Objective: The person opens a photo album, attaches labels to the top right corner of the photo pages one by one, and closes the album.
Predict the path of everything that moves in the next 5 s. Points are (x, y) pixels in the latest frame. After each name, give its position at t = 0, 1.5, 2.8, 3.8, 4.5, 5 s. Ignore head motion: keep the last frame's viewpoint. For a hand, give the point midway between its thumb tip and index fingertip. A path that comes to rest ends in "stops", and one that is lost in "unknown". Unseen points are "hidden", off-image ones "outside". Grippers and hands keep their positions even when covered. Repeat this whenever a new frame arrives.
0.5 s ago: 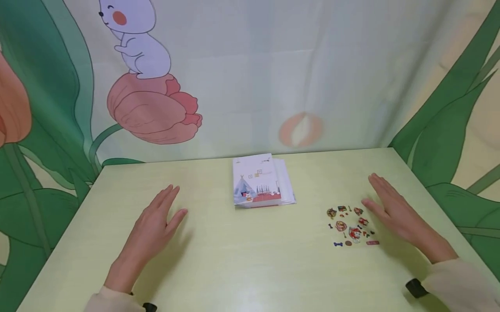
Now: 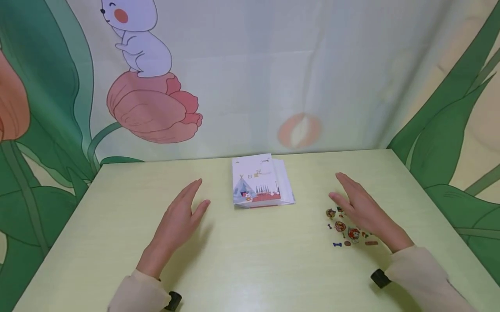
white illustrated photo album: (260, 182) (260, 183) (258, 184) (254, 194) (252, 199) (251, 204)
left hand: (204, 186) (229, 184) (233, 188) (229, 196) (226, 202) (226, 206)
right hand: (319, 180) (275, 183) (269, 189) (265, 198) (263, 203) (263, 208)

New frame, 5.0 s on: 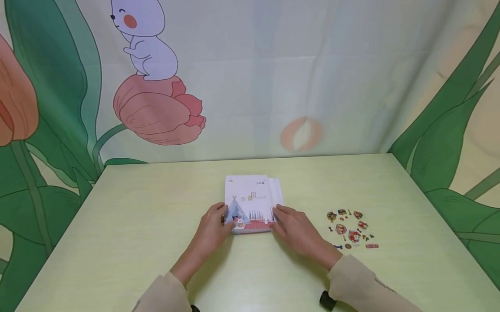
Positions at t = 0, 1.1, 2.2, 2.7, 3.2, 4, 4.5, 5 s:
white illustrated photo album: (252, 205) (251, 215) (253, 228) stops
left hand: (228, 207) (227, 218) (228, 231) (229, 236) (229, 237) (247, 238) (254, 237) (253, 239)
right hand: (265, 210) (265, 220) (267, 232) (269, 237) (270, 237) (269, 222) (268, 215) (267, 216)

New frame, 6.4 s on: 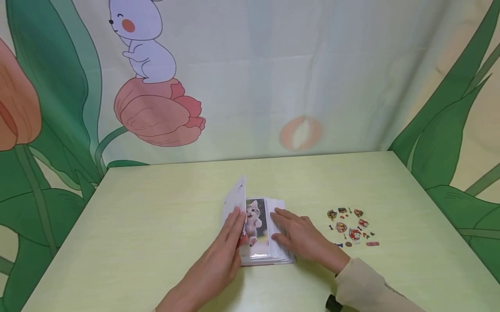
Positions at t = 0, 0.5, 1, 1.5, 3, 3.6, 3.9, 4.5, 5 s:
white illustrated photo album: (253, 231) (252, 231) (248, 231) (244, 232) (237, 233) stops
left hand: (238, 223) (225, 217) (209, 215) (194, 216) (183, 240) (187, 244) (187, 245) (188, 242) (205, 228)
right hand: (264, 217) (262, 218) (262, 218) (259, 220) (260, 220) (259, 220) (259, 220) (262, 216) (274, 211)

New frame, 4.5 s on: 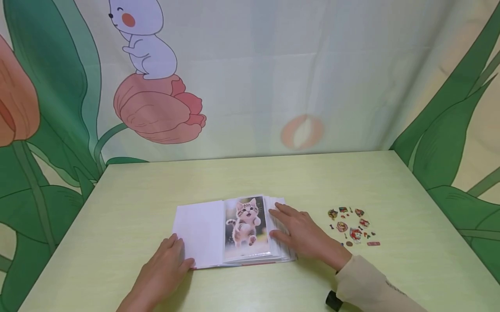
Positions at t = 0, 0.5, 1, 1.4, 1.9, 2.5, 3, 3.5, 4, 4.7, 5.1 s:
left hand: (188, 240) (205, 226) (234, 218) (253, 210) (284, 210) (309, 219) (315, 221) stops
right hand: (263, 215) (274, 210) (296, 205) (310, 204) (319, 204) (319, 206) (318, 206) (318, 209) (317, 208) (319, 206) (321, 204)

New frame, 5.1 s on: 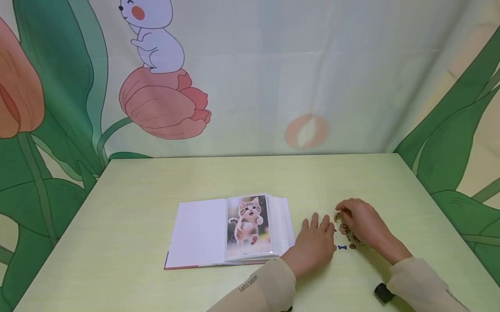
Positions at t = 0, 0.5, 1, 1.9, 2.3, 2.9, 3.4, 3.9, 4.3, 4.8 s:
small yellow-brown cartoon sticker: (337, 217) (338, 217) (340, 211) (340, 209) (338, 208) (331, 202) (320, 200) (304, 201) (291, 201) (276, 202)
right hand: (324, 206) (325, 207) (328, 203) (328, 202) (327, 200) (317, 195) (308, 193) (293, 193) (281, 193) (267, 194)

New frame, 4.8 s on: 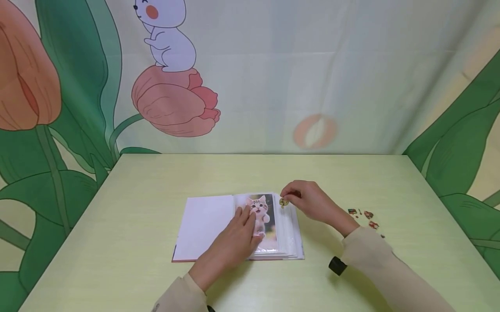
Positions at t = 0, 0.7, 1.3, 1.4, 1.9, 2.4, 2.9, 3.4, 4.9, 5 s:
small yellow-brown cartoon sticker: (284, 202) (273, 199) (268, 200) stops
right hand: (274, 194) (263, 190) (258, 189) (258, 189) (258, 189) (257, 190) (257, 192) (257, 191) (264, 202) (265, 202)

